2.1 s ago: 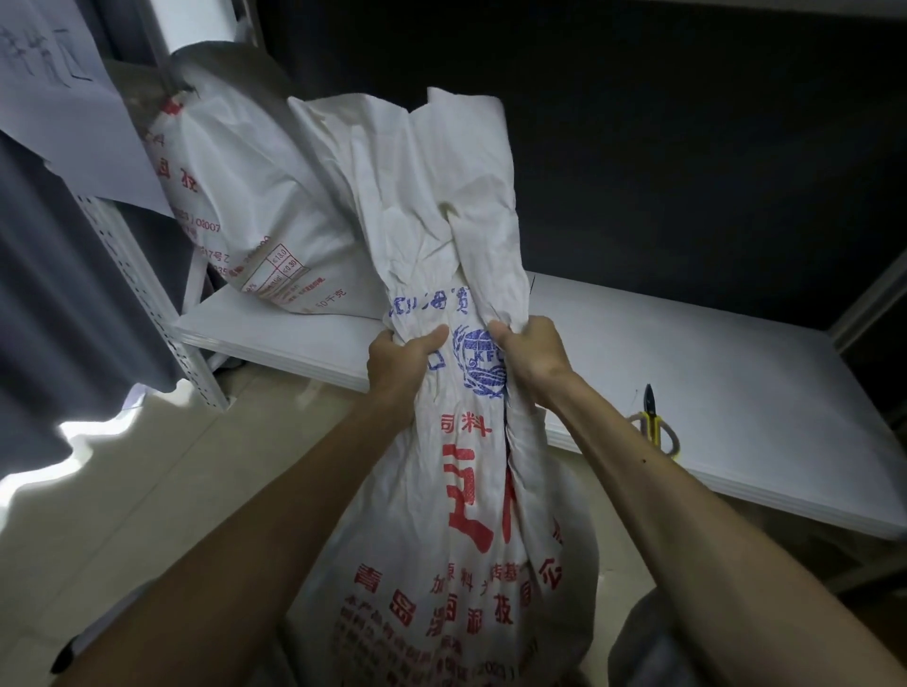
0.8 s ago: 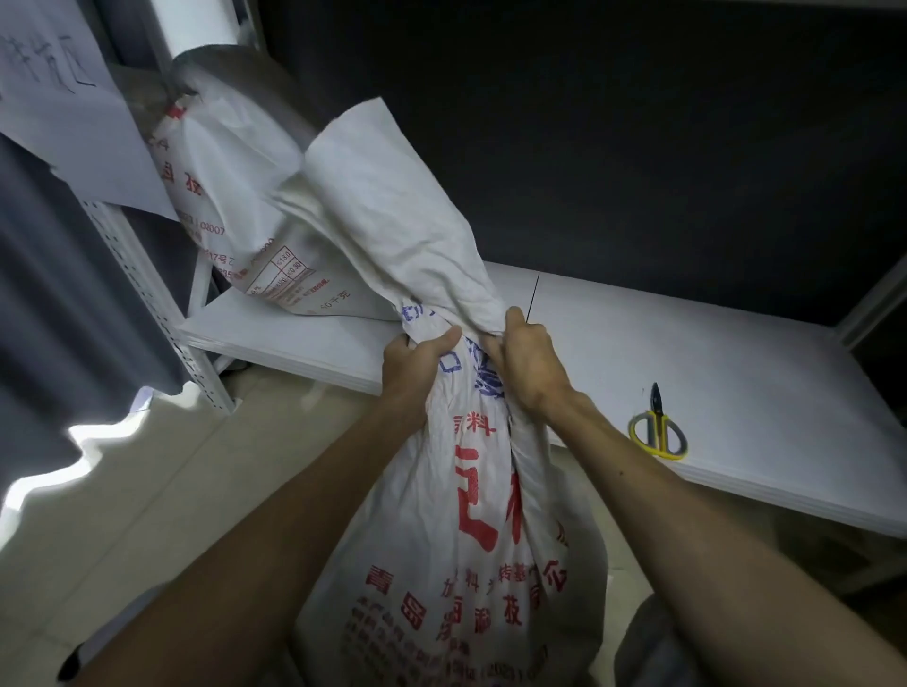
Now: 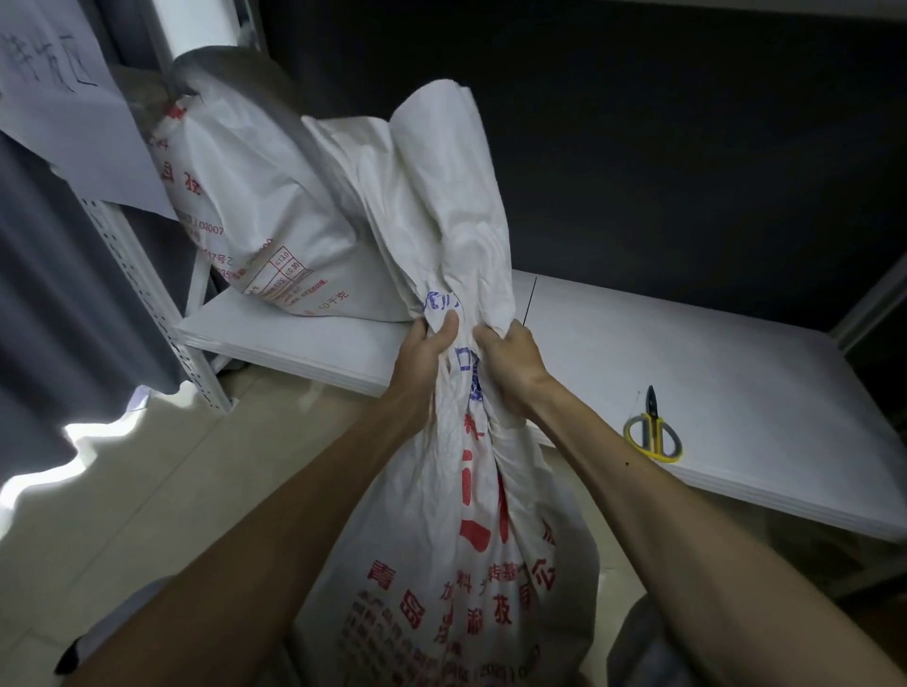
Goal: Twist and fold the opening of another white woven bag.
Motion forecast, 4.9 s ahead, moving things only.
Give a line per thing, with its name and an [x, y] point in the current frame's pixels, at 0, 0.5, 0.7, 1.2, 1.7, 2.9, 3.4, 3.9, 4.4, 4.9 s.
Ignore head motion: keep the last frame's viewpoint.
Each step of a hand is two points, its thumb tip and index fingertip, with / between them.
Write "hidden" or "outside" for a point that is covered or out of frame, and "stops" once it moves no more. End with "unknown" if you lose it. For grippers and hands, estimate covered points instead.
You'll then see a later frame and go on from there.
white woven bag with red and blue print: [462, 442] [466, 442] [461, 448] [458, 446] [462, 445] [458, 455] [452, 456] stops
left hand: [456, 317]/[457, 312] [452, 325]/[460, 323] [458, 324]/[467, 328] [461, 328]/[440, 318] [464, 330]/[447, 322] [455, 322]/[448, 334] [456, 328]/[438, 325] [465, 328]/[459, 324] [473, 331]/[441, 328] [473, 336]/[466, 328]
right hand: [476, 327]/[472, 322] [511, 321]/[504, 325] [488, 332]/[491, 331] [458, 338]/[461, 335] [472, 357]/[471, 357] [460, 364]/[489, 392] [461, 358]/[477, 380] [456, 375]/[456, 388] [469, 352]/[471, 360] [463, 368]/[455, 384]

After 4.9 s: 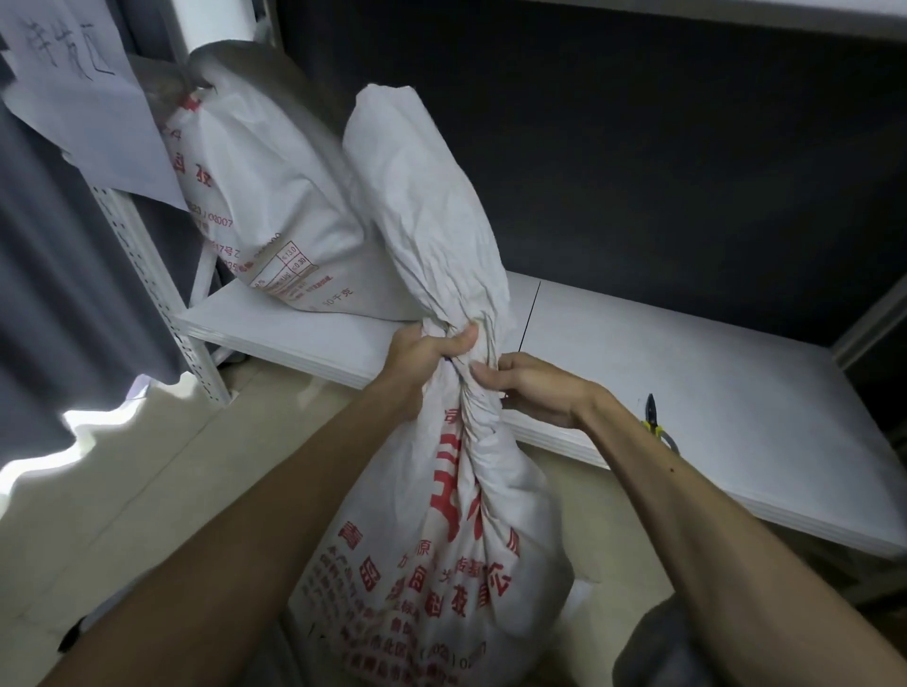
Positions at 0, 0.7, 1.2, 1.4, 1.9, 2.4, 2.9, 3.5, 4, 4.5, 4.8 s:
white woven bag with red and blue print: [451, 456] [447, 471] [450, 464] [454, 460] [449, 472] [451, 469] [465, 481] [457, 510] [439, 503] [416, 502] [386, 515]
left hand: [478, 336]/[471, 329] [495, 335]/[464, 334] [480, 335]/[468, 329] [476, 326]/[460, 319] [480, 336]/[470, 338] [473, 338]/[468, 331] [494, 360]/[510, 359] [490, 407]/[453, 356] [446, 397]/[439, 386] [413, 403]/[423, 389] [423, 433]/[417, 405]
right hand: [467, 368]/[458, 383] [471, 365]/[469, 355] [465, 368]/[461, 386] [462, 357]/[498, 386] [468, 355]/[484, 379] [484, 319]/[484, 345] [468, 326]/[472, 315] [493, 330]/[508, 336] [478, 322]/[514, 355] [469, 384]/[430, 326] [446, 400]/[435, 361]

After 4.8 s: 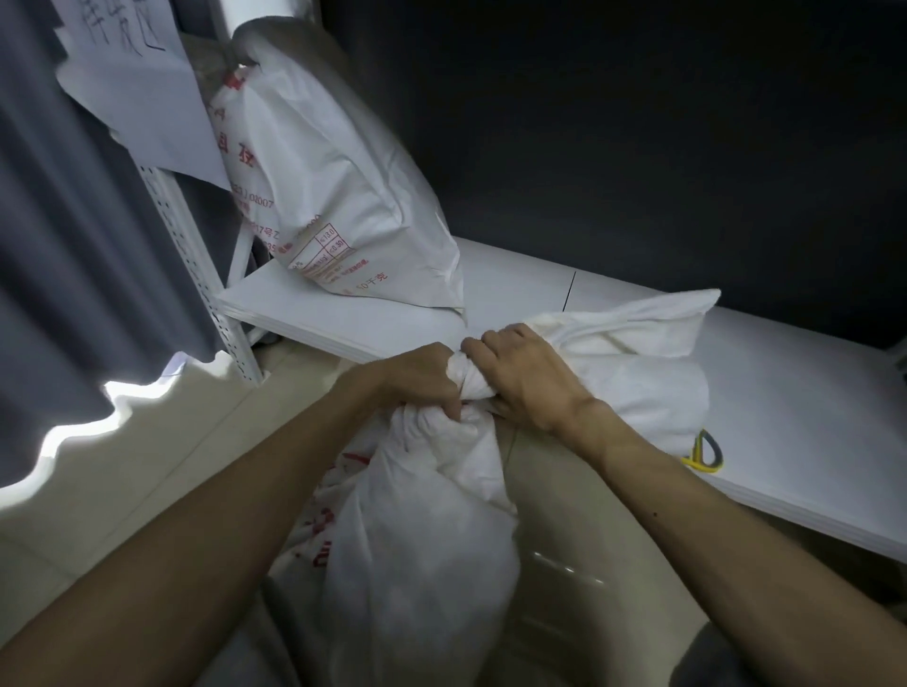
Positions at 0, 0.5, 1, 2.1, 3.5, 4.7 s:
white woven bag with red and blue print: [425, 503] [447, 513] [456, 511] [475, 525] [484, 538] [491, 530]
left hand: [465, 423]/[457, 394] [482, 424]/[478, 410] [482, 424]/[490, 426] [492, 426]/[488, 407] [533, 448]/[511, 424] [535, 445]/[515, 431]
right hand: [487, 390]/[478, 350] [515, 416]/[500, 346] [515, 374]/[502, 348] [545, 443]/[532, 425] [563, 444]/[529, 410] [553, 401]/[550, 402]

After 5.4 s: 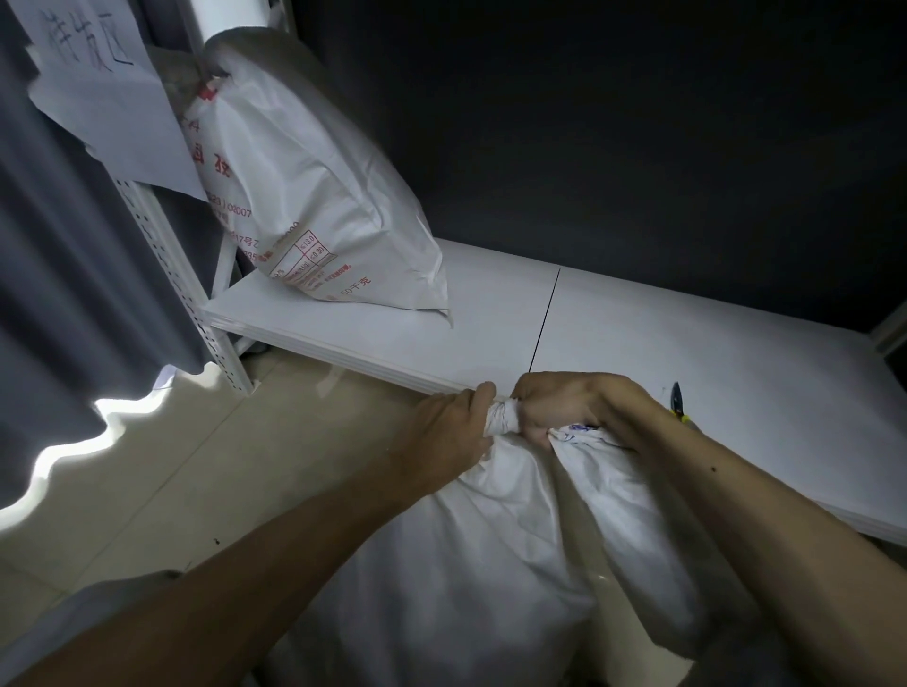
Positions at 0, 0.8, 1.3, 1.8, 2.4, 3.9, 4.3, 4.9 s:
white woven bag with red and blue print: [475, 531] [479, 523] [484, 537] [487, 536] [483, 527] [445, 531] [433, 542] [469, 539]
left hand: [481, 446]/[485, 405] [518, 432]/[493, 431] [504, 429]/[497, 393] [514, 432]/[503, 425] [526, 439]/[513, 434] [465, 477]/[460, 454] [450, 482]/[455, 461] [509, 472]/[502, 441]
right hand: [553, 456]/[539, 437] [520, 413]/[522, 366] [517, 432]/[517, 419] [533, 451]/[516, 432] [542, 390]/[530, 368] [516, 448]/[503, 457] unknown

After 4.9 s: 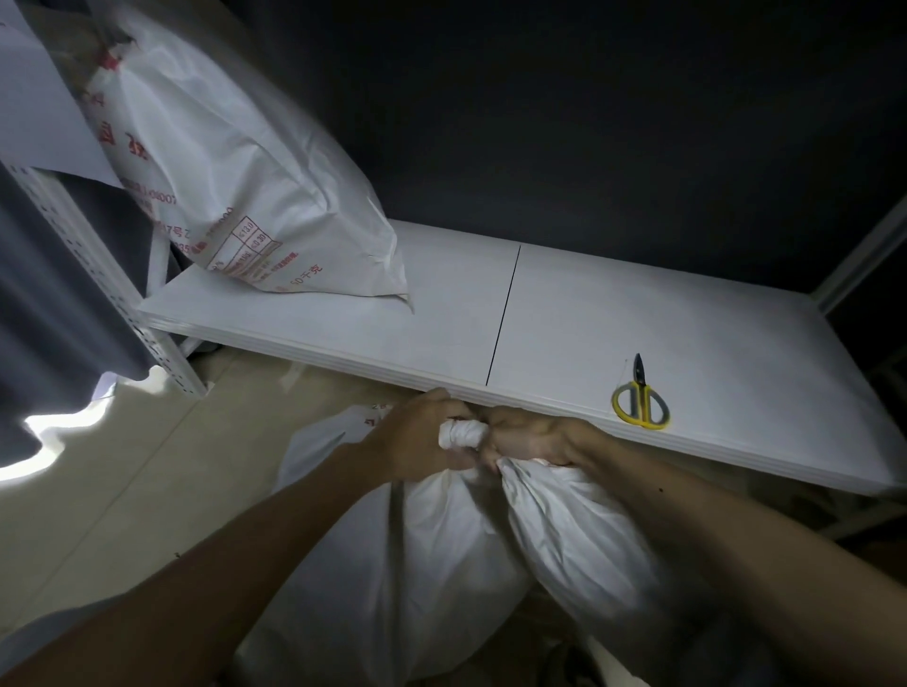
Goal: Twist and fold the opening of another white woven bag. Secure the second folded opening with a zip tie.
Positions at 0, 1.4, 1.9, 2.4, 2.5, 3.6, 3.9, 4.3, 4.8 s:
white woven bag with red and blue print: [439, 531] [500, 523] [495, 519] [493, 520] [493, 520] [489, 520] [474, 525] [459, 541] [460, 539]
thin white zip tie: hidden [622, 381] [621, 378] [592, 370] [578, 370] [506, 351] [482, 345] [474, 378] [474, 390]
left hand: [476, 460]/[468, 428] [517, 447]/[511, 445] [519, 446]/[520, 439] [516, 445]/[518, 435] [515, 446]/[517, 435] [507, 442]/[509, 432] [502, 449]/[489, 443] [495, 472]/[472, 424] [494, 469]/[479, 413]
right hand: [483, 464]/[488, 458] [617, 411]/[625, 415] [610, 408]/[615, 406] [606, 410]/[612, 406] [601, 410]/[610, 403] unknown

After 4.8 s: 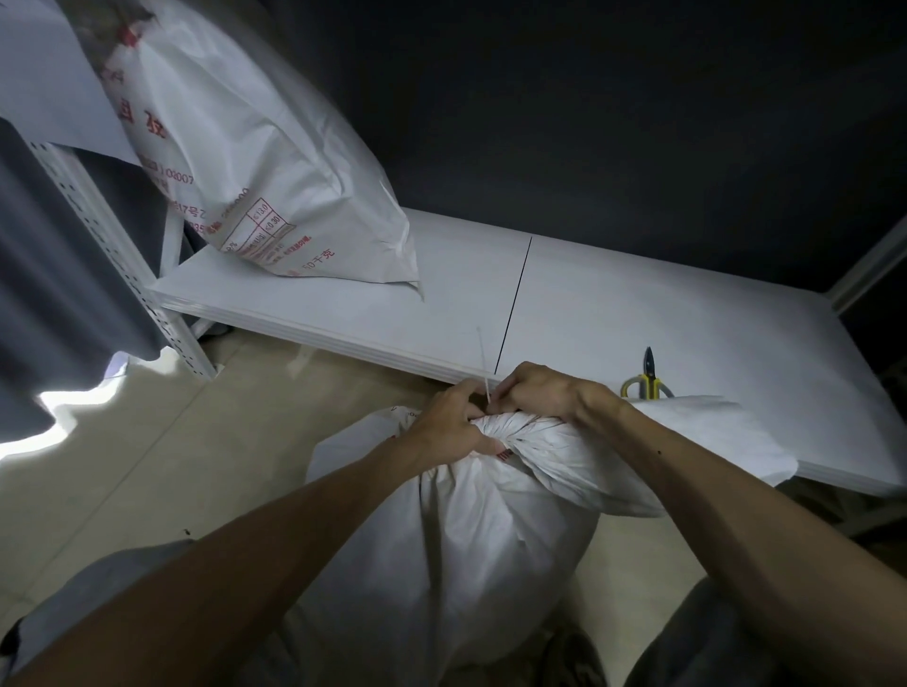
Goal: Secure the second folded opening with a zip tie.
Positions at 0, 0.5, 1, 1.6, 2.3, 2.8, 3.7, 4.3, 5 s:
white woven bag with red and blue print: [468, 521] [469, 518] [468, 519] [468, 518] [466, 519] [465, 517] [459, 515] [457, 506] [453, 504]
thin white zip tie: [486, 375] [494, 354] [482, 336] [489, 362] [485, 373] [492, 383] [472, 374] [469, 371] [458, 373]
left hand: [503, 454]/[489, 400] [500, 447]/[492, 400] [505, 444]/[479, 398] [501, 446]/[489, 397] [501, 449]/[487, 395] [496, 449]/[500, 400] [493, 436]/[480, 420] [480, 431]/[482, 419] [472, 418]/[481, 407]
right hand: [497, 411]/[489, 419] [509, 387]/[505, 399] [510, 356]/[502, 374] [503, 388]/[493, 387] [486, 400]/[488, 411] [478, 427]/[492, 425] [503, 428]/[497, 410] [495, 415]/[474, 420] [484, 415]/[474, 423]

